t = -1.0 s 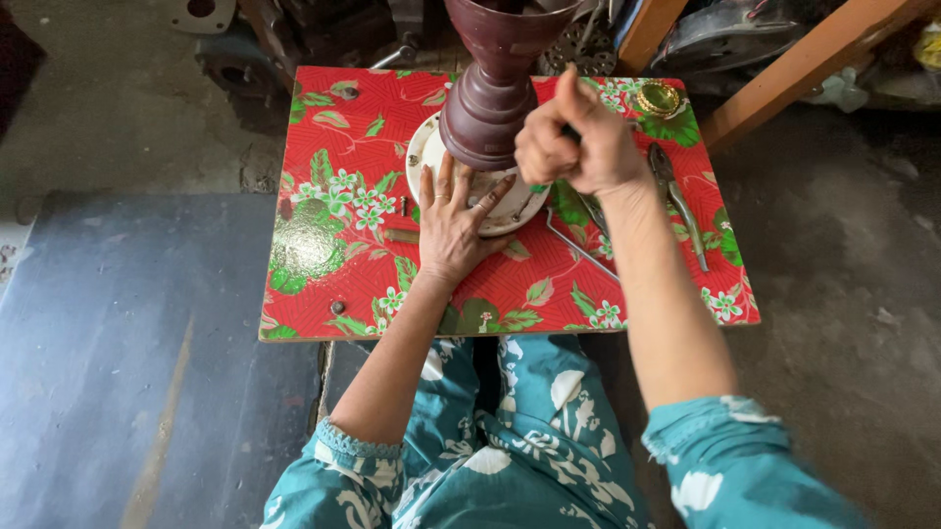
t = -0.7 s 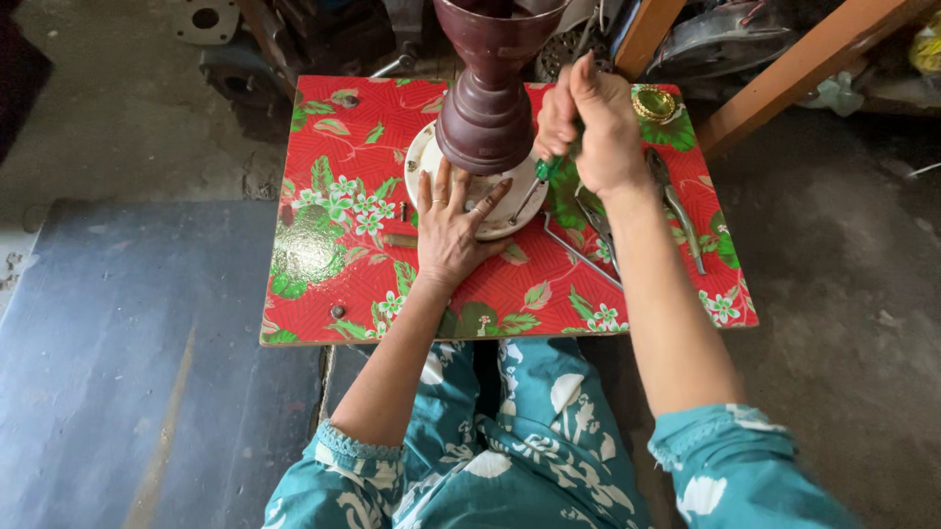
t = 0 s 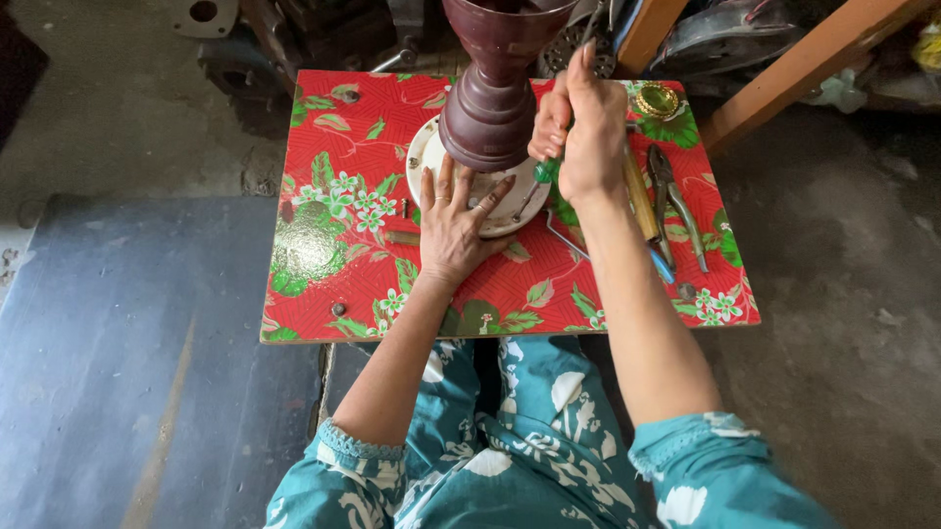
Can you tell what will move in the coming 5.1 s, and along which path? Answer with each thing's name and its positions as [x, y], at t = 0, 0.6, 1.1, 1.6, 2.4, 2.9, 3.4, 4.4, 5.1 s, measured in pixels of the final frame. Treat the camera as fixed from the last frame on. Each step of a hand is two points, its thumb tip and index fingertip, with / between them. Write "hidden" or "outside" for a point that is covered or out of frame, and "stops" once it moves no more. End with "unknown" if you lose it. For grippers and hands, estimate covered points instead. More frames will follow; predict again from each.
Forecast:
green-handled screwdriver: [545, 172] [553, 164] [535, 183] [535, 184] [525, 174] [535, 162] [536, 169] [530, 193] [546, 164]
right hand: [595, 52]/[573, 125] [581, 72]/[559, 113] [580, 80]/[551, 145] [555, 104]/[572, 149] [552, 58]/[533, 126] [512, 98]/[525, 122] [546, 103]/[536, 107] [554, 60]/[560, 88] [560, 74]/[561, 109]

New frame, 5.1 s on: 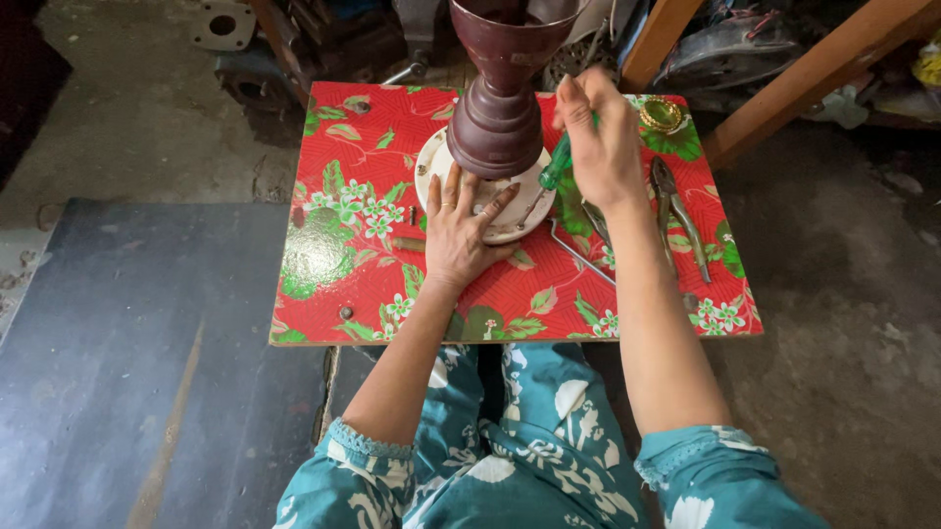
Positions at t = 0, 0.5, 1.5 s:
right hand: [568, 86]/[569, 119] [501, 138]/[565, 111] [536, 138]/[581, 130]

